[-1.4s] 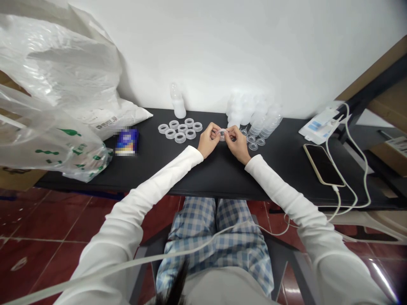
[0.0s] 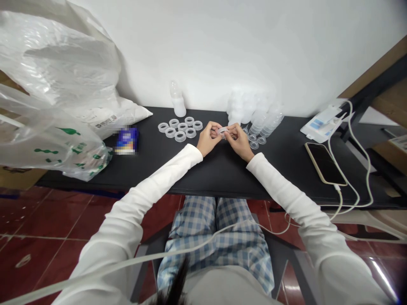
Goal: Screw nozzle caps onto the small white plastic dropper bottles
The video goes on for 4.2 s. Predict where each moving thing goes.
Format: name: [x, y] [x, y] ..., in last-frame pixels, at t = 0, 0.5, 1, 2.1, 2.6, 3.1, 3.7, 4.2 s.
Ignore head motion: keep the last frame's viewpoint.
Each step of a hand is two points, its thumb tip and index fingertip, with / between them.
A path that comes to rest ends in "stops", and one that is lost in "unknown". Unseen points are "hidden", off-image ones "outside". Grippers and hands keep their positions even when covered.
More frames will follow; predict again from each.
white plastic bottle: [234, 118] [234, 118] [234, 118] [217, 124] [210, 128] stops
white screw collar ring: [223, 130] [224, 130] [220, 133] [236, 122] [224, 131] stops
clear pointed nozzle: [223, 134] [224, 128] [221, 133] [241, 121] [229, 131] stops
left hand: [224, 135]/[220, 129] [224, 134]/[219, 129] [222, 132]/[220, 126] [219, 132]/[217, 118] [204, 115]/[204, 120] [199, 115]/[203, 126] [195, 111]/[203, 123] [200, 113]/[206, 124]
right hand: [223, 132]/[224, 130] [223, 132]/[226, 132] [222, 133]/[222, 129] [241, 121]/[241, 116] [227, 133]/[230, 134] [228, 140]/[225, 145] [225, 138]/[223, 135] [227, 136]/[224, 133]

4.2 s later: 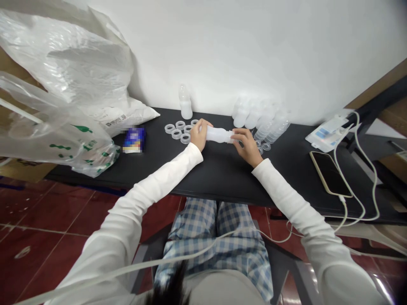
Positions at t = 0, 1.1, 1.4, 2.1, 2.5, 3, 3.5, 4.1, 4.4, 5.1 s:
white plastic bottle: [216, 135] [215, 131] [210, 125] [211, 129] [215, 134] [214, 136] [215, 136] [220, 134] stops
white screw collar ring: [229, 136] [228, 139] [209, 153] [232, 133] [229, 135] [229, 138] [229, 138] [234, 136] [236, 134] [239, 137]
clear pointed nozzle: [234, 137] [232, 138] [213, 151] [235, 133] [234, 136] [235, 140] [235, 140] [239, 137] [241, 137] [246, 138]
left hand: [207, 116]/[212, 128] [205, 116]/[210, 124] [197, 111]/[203, 118] [199, 114]/[204, 122] [206, 117]/[209, 127] [206, 118]/[209, 129] [207, 119]/[208, 129] [216, 124]/[214, 128] [225, 143]/[221, 128] [226, 137]/[221, 129]
right hand: [232, 140]/[229, 137] [229, 139]/[231, 125] [225, 145]/[226, 135] [231, 139]/[235, 128] [229, 140]/[226, 135] [225, 146]/[227, 133] [225, 147]/[226, 136] [234, 133]/[232, 131] [240, 125]/[236, 136] [233, 138]/[236, 133]

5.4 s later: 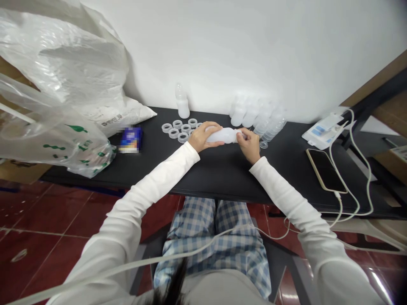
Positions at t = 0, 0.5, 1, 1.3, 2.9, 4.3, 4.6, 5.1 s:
white plastic bottle: [220, 136] [221, 132] [210, 123] [211, 126] [221, 127] [194, 107] stops
white screw collar ring: [236, 136] [236, 129] [225, 120] [226, 123] [235, 130] [193, 97] stops
clear pointed nozzle: [242, 134] [242, 128] [230, 118] [232, 122] [241, 131] [193, 91] stops
clear dome cap: hidden hidden [266, 122] [241, 124] [242, 131] [193, 89] stops
white screw collar ring: [182, 137] [182, 137] [182, 137] [182, 137] [182, 137] [183, 137] [193, 145] [226, 131]
left hand: [223, 143]/[221, 128] [223, 139]/[219, 126] [208, 120]/[206, 119] [209, 121]/[207, 121] [222, 134]/[222, 120] [183, 133]/[181, 129] [197, 149]/[195, 148] [221, 127]/[223, 129]
right hand: [235, 131]/[233, 135] [242, 126]/[240, 123] [262, 118]/[265, 110] [250, 124]/[247, 116] [245, 124]/[238, 126] [231, 136]/[229, 132] [231, 135]/[227, 131] [233, 133]/[228, 132]

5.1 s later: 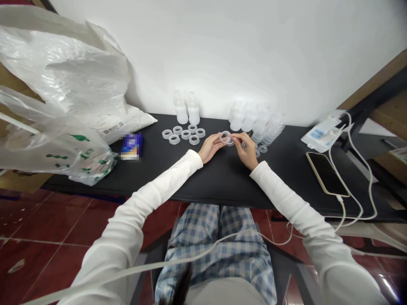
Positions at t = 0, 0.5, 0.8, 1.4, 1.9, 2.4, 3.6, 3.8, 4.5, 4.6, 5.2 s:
left hand: [221, 132]/[223, 134] [229, 140]/[223, 138] [229, 139]/[225, 137] [226, 138]/[221, 138] [226, 138]/[222, 136] [223, 141]/[218, 137] [225, 138]/[219, 137] stops
right hand: [233, 138]/[227, 137] [230, 138]/[229, 138] [229, 137]/[231, 133] [223, 137]/[226, 139] stops

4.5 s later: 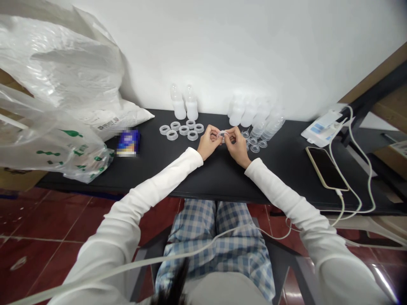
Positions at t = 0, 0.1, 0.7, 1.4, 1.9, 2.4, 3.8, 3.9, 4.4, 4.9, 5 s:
white plastic bottle: [235, 117] [235, 117] [235, 117] [235, 115] [216, 126] [211, 129] [210, 135] [210, 135] [211, 139] stops
white screw collar ring: [223, 133] [223, 133] [221, 135] [254, 129] [238, 125] [228, 129] [224, 136] [224, 136] [225, 143] stops
clear pointed nozzle: [223, 137] [223, 137] [222, 134] [258, 129] [244, 126] [235, 129] [229, 137] [229, 137] [230, 144] [230, 139] [230, 141]
left hand: [227, 135]/[218, 133] [227, 135]/[218, 133] [226, 135]/[219, 130] [239, 122]/[230, 114] [212, 130]/[207, 122] [207, 129]/[208, 124] [203, 121]/[206, 128] [202, 120]/[206, 128] [205, 125]/[208, 132] stops
right hand: [223, 133]/[225, 134] [223, 134]/[225, 134] [223, 135]/[225, 132] [254, 123]/[256, 123] [243, 127]/[244, 122] [232, 134]/[234, 127] [222, 142]/[224, 131] [221, 143]/[223, 131] [227, 136]/[226, 145] [221, 144]/[223, 134] [223, 141]/[226, 139]

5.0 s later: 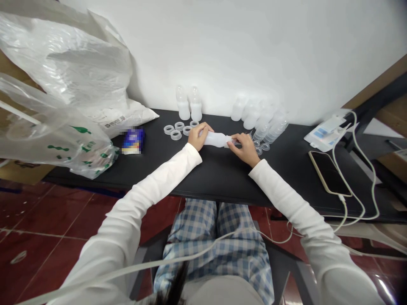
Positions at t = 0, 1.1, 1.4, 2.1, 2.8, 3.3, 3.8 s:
white plastic bottle: [214, 139] [215, 133] [209, 130] [208, 130] [214, 137] [218, 138] [219, 137]
white screw collar ring: [228, 141] [228, 134] [223, 131] [222, 130] [228, 139] [232, 138] [233, 137]
clear pointed nozzle: [233, 142] [234, 135] [230, 131] [228, 131] [234, 139] [237, 138] [238, 137]
clear dome cap: hidden hidden [280, 122] [243, 127] [236, 139] [238, 138] [239, 137]
left hand: [209, 125]/[212, 133] [208, 128]/[210, 127] [201, 121]/[204, 124] [199, 119]/[203, 124] [207, 122]/[209, 130] [209, 130]/[212, 134] [222, 140]/[220, 131]
right hand: [225, 142]/[228, 141] [249, 126]/[241, 124] [271, 122]/[278, 114] [249, 129]/[247, 122] [233, 139]/[232, 135] [238, 132]/[234, 133] [243, 130]/[239, 132]

